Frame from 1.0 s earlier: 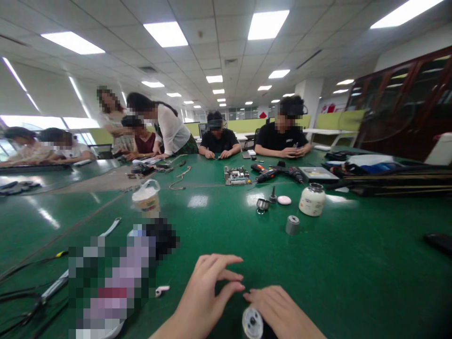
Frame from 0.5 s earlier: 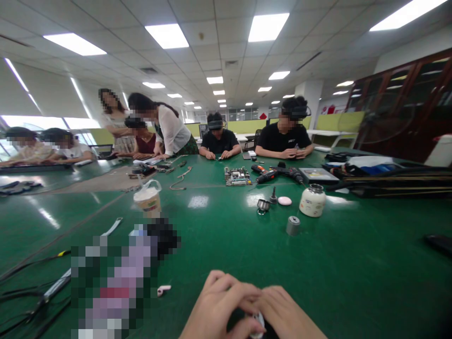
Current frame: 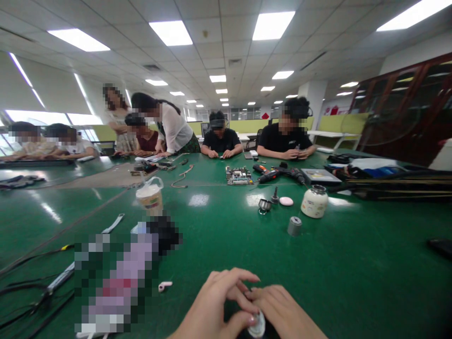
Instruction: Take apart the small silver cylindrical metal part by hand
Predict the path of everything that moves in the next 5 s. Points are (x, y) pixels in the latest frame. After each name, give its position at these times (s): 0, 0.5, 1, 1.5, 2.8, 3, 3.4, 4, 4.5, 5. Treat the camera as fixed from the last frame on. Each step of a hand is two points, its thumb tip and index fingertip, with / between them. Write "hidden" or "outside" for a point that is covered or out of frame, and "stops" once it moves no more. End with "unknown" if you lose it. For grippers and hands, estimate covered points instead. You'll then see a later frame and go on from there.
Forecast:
left hand: (252, 321)/(259, 280) (247, 319)/(260, 280) (250, 315)/(266, 296) (224, 265)/(230, 252) (261, 324)/(259, 294) (266, 325)/(261, 281) (263, 331)/(267, 283) (272, 337)/(264, 292) outside/(267, 293) (250, 293)/(253, 276)
right hand: outside/(246, 312) (254, 338)/(248, 314) outside/(248, 316) outside/(243, 305) outside/(245, 314) outside/(245, 312) outside/(246, 312) outside/(245, 314) outside/(246, 317) outside/(246, 312)

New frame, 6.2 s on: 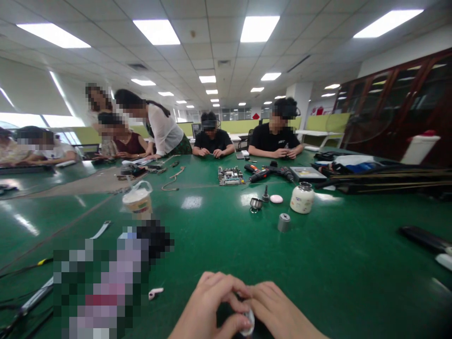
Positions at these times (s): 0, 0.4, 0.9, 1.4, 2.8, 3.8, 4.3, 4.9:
left hand: (248, 321)/(249, 302) (258, 327)/(253, 288) (250, 327)/(253, 294) (231, 277)/(230, 257) (250, 324)/(250, 294) (256, 322)/(252, 306) (258, 334)/(254, 309) (249, 334)/(256, 307)
right hand: outside/(237, 309) outside/(238, 311) outside/(239, 312) outside/(240, 310) outside/(241, 321) outside/(241, 309) outside/(241, 308) (249, 323)/(242, 309)

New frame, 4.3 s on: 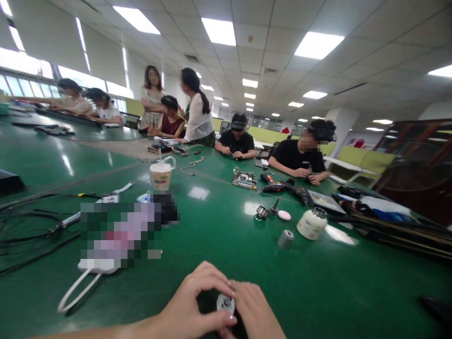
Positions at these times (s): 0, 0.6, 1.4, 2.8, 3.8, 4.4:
left hand: (235, 321)/(237, 298) (228, 315)/(242, 295) (226, 313)/(242, 296) (224, 305)/(230, 301) (224, 313)/(242, 283) (225, 314)/(243, 280)
right hand: (220, 328)/(223, 296) (228, 311)/(224, 297) (220, 323)/(223, 297) (220, 329)/(223, 299) stops

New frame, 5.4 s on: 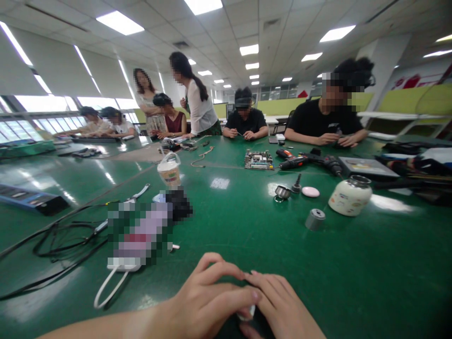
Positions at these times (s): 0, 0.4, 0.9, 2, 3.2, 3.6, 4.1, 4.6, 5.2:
left hand: (239, 305)/(256, 301) (243, 313)/(256, 307) (247, 315)/(252, 301) (251, 319)/(257, 287) (244, 314)/(258, 280) (237, 264)/(235, 243) (234, 258)/(238, 236) (243, 306)/(250, 279) (238, 323)/(258, 285)
right hand: (245, 316)/(243, 293) (244, 321)/(242, 294) (245, 325)/(242, 295) (241, 330)/(238, 293) stops

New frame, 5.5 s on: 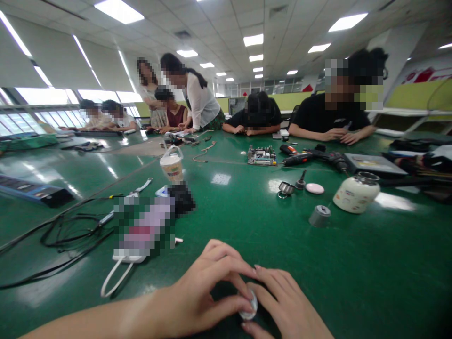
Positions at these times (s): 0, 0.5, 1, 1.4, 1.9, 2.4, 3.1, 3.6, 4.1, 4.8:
left hand: (250, 308)/(261, 276) (238, 295)/(263, 259) (246, 299)/(263, 273) (262, 318)/(273, 291) (249, 307)/(257, 297) (257, 313)/(261, 279) (254, 318)/(259, 287) (258, 319)/(264, 281) (240, 254)/(237, 231) (256, 310)/(252, 281)

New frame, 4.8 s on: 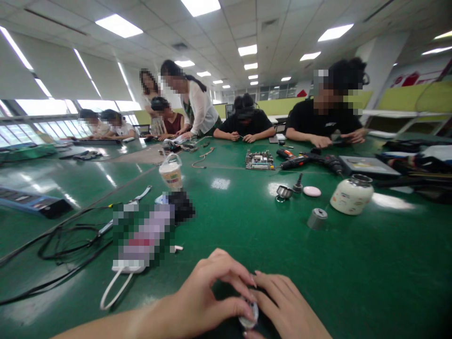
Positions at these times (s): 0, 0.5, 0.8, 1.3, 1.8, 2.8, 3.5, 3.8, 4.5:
left hand: (257, 316)/(252, 287) (256, 320)/(254, 298) (252, 321)/(259, 287) (247, 306)/(257, 271) (250, 309)/(258, 277) (252, 315)/(256, 290) (250, 309)/(262, 282) (245, 302)/(257, 300) (252, 310)/(255, 305)

